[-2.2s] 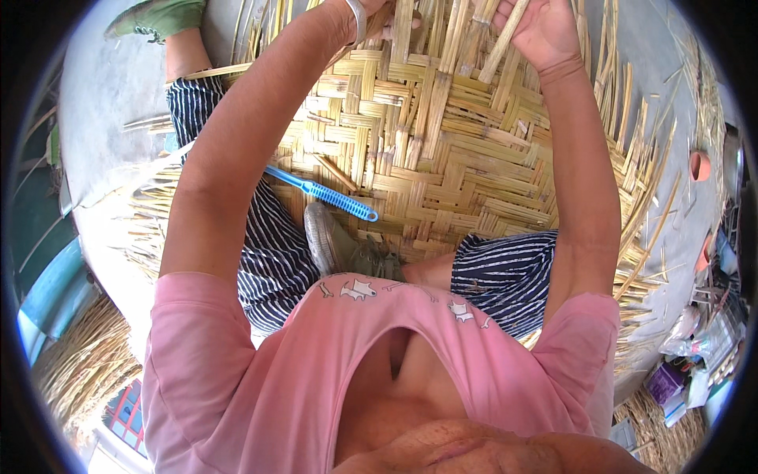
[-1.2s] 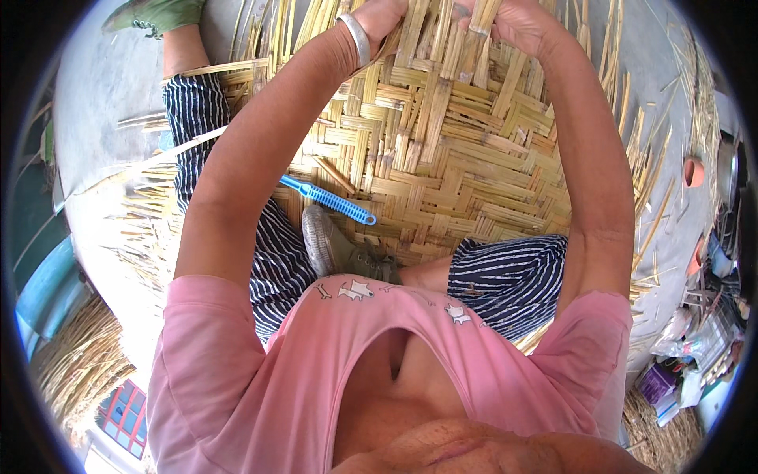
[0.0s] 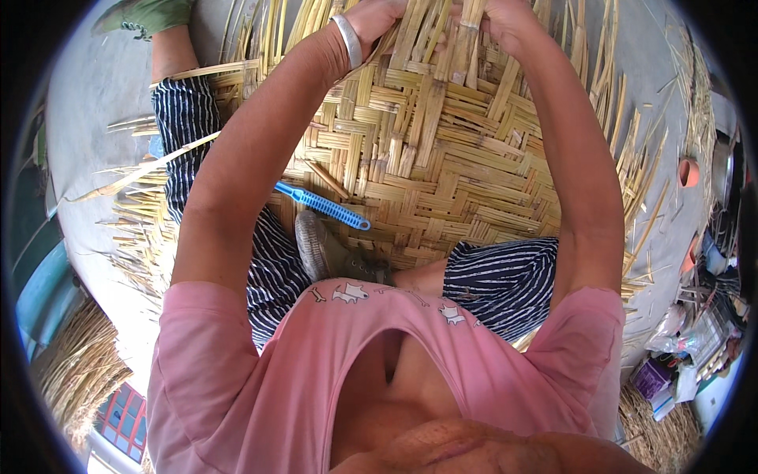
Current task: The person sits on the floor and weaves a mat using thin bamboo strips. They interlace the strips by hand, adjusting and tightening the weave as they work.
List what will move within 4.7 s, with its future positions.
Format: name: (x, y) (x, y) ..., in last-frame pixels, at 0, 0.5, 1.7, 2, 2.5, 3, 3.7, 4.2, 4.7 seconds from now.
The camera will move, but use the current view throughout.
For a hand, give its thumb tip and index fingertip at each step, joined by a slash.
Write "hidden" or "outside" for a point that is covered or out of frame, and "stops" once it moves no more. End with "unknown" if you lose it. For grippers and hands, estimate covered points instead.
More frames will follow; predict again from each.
long bamboo strip: (377, 50) (352, 52) (432, 47) (435, 46) (405, 43) (416, 58) (385, 58) (273, 50) (286, 50)
left hand: (426, 8)/(446, 23) (435, 20)/(447, 28) (343, 29)/(333, 30) (352, 24)/(337, 27) (374, 35)/(355, 31) (378, 48)/(355, 50) (423, 173)/(436, 141) (406, 209)/(430, 179) (408, 210)/(433, 181)
right hand: outside outside (544, 76)/(537, 74) (552, 82)/(542, 79) (546, 78)/(544, 73) (540, 86)/(544, 86) (507, 78)/(507, 76) (485, 41)/(492, 22) (489, 28)/(504, 11)

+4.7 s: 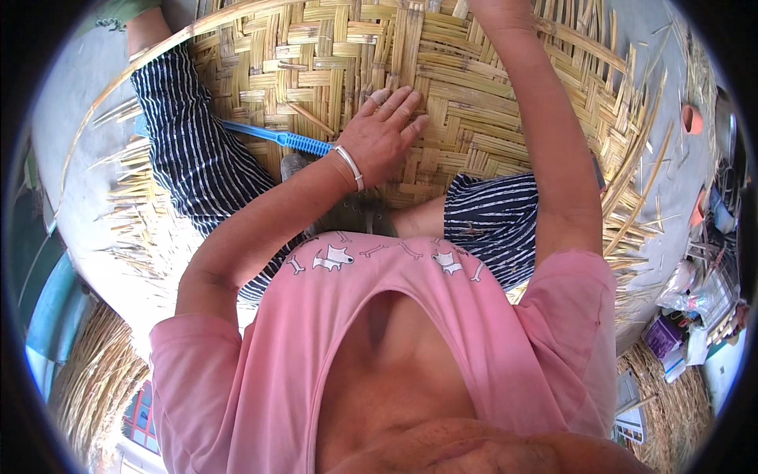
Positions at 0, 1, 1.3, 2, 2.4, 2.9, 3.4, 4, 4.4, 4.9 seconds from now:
long bamboo strip: (261, 5) outside outside outside outside outside outside outside outside (235, 8)
left hand: (401, 148)/(424, 116) (410, 148)/(433, 123) (410, 146)/(431, 124) (415, 141)/(434, 122) (411, 146)/(437, 122) (414, 145)/(435, 124) (418, 131)/(435, 106) (354, 36)/(354, 24) (186, 24)/(169, 19) (146, 60)/(136, 55)
right hand: outside outside outside (418, 19)/(431, 16) (425, 21)/(441, 16) (410, 23)/(431, 11) (413, 26)/(438, 18) (409, 16)/(434, 7) (424, 19)/(447, 16) (428, 16)/(449, 12)

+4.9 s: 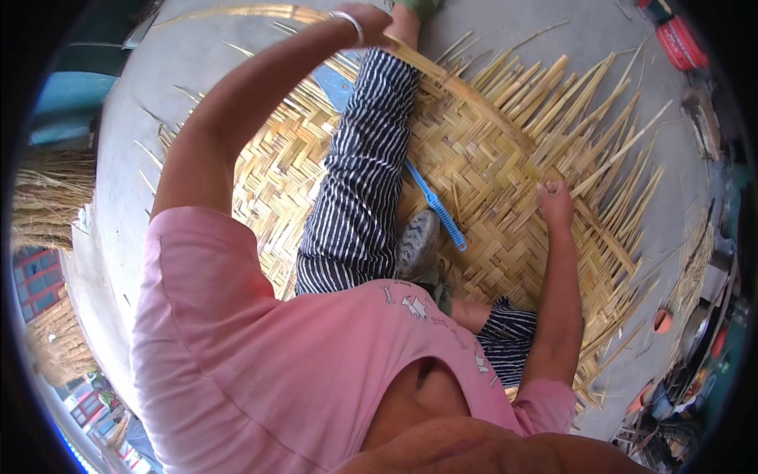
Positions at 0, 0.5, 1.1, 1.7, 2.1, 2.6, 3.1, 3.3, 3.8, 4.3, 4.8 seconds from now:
long bamboo strip: (444, 78) (426, 76) (414, 81) (432, 70) (427, 73) (425, 80) (435, 70) (436, 72) (424, 76) (418, 57) (424, 54)
tapered bamboo strip piece: hidden hidden hidden hidden hidden hidden hidden hidden hidden (232, 143) (246, 131)
left hand: (389, 47)/(381, 31) (388, 77)/(398, 73) (384, 86)/(386, 81) (408, 59)/(404, 57) (406, 67)/(400, 65) (407, 79)/(402, 74) (423, 66)/(418, 66) (425, 65)/(424, 68) (408, 78)/(408, 76) (415, 69)/(413, 69) (426, 47)/(414, 42)
right hand: (537, 185)/(548, 190) (420, 101)/(426, 70) (398, 82)/(407, 81) (430, 66)/(436, 66) (428, 75)/(431, 71) (429, 86)/(435, 85) (439, 73)/(445, 75) (434, 74)/(444, 75) (427, 81)/(437, 81) (428, 65)/(435, 66) (422, 52)/(430, 54)

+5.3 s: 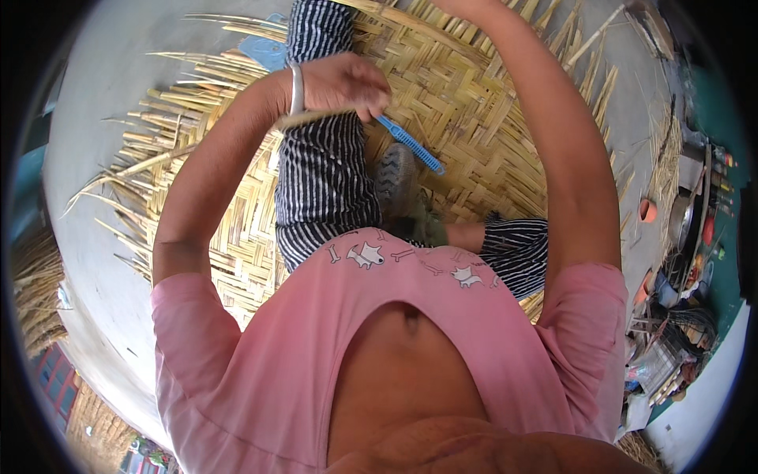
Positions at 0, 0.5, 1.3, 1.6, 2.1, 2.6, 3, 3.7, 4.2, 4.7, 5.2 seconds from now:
long bamboo strip: (438, 33) (456, 39) (475, 55) (475, 55) (475, 55) (475, 55) (475, 55) (475, 55) (475, 55) (475, 55) (442, 35)
tapered bamboo strip piece: (184, 152) (318, 156) stops
left hand: (392, 101)/(389, 103) (428, 46)/(426, 51) (466, 38)/(460, 34) (472, 45)/(465, 38) (462, 41)/(466, 38) (410, 9)/(410, 4) (412, 8)/(403, 7) (418, 16)/(417, 17) (430, 14)/(428, 14) outside outside
right hand: outside (456, 54)/(465, 46) (479, 42)/(481, 49) (483, 46)/(482, 51) (477, 45)/(481, 44) (474, 44)/(472, 40) (475, 43)/(470, 41) (475, 42)/(472, 39) (472, 43)/(471, 42) (463, 46)/(480, 46) (466, 46)/(467, 40)

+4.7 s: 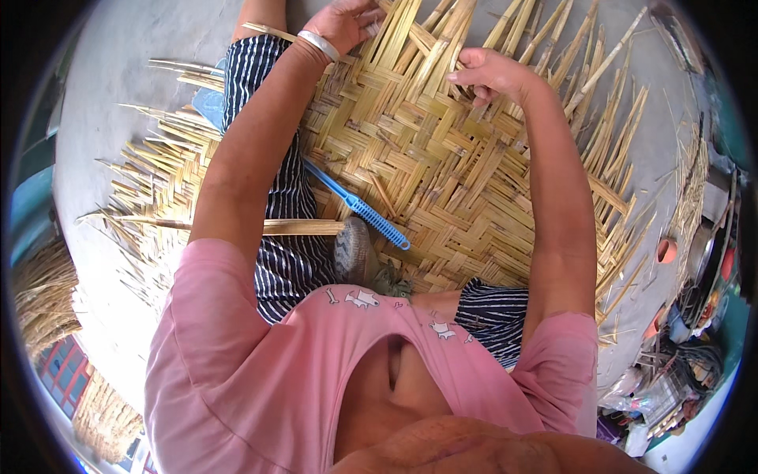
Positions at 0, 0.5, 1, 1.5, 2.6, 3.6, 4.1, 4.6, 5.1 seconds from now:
long bamboo strip: (424, 40) (414, 64) (522, 131) stops
wide flat bamboo strip: hidden hidden hidden hidden hidden (544, 111) (554, 106) (559, 113) (565, 118)
left hand: outside (335, 12)/(325, 15) (361, 64)/(349, 54) (399, 84)/(404, 53) (401, 81)/(410, 51) (546, 120)/(537, 108) (534, 120)/(529, 113) (549, 122)/(544, 115) (558, 118)/(562, 115)
right hand: (442, 76)/(466, 74) (450, 73)/(453, 63) (456, 111)/(452, 89) (453, 108)/(449, 89) (571, 183)/(578, 177) (576, 153)/(577, 143) (564, 103)/(561, 97) (573, 100)/(568, 99) (587, 101)/(583, 95)

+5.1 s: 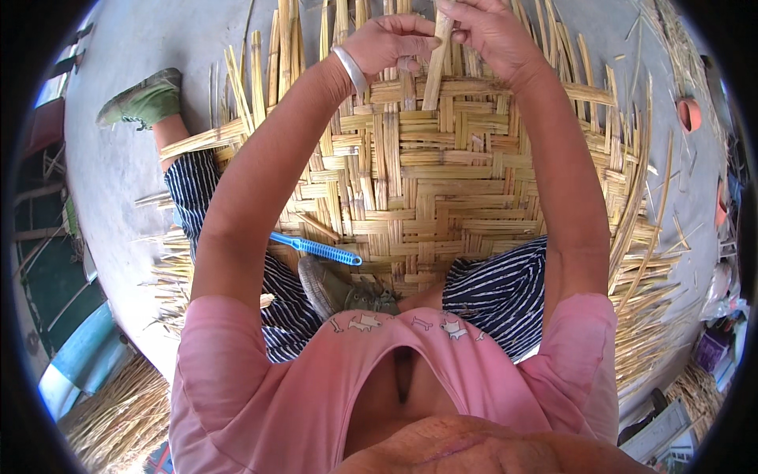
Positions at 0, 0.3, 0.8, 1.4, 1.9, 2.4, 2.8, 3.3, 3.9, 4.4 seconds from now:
wide flat bamboo strip: (441, 41) (443, 53) (427, 76) (430, 89) (431, 92) (431, 94) (430, 81) hidden hidden hidden
left hand: (433, 46)/(439, 40) (441, 63)/(442, 61) (419, 88)/(416, 78) (417, 102)/(411, 96) (414, 94)/(408, 95) (426, 99)/(406, 102) (425, 95)/(412, 89) (430, 94)/(459, 86) (475, 67)/(451, 65) (451, 56)/(439, 52)
right hand: (444, 6)/(439, 4) (460, 7)/(450, 1) (453, 13)/(438, 3) (437, 65)/(427, 50) (427, 55)/(428, 51) (425, 50)/(431, 48) (450, 43)/(461, 30) (525, 89)/(526, 90) (497, 39)/(496, 29) (460, 17)/(465, 20)

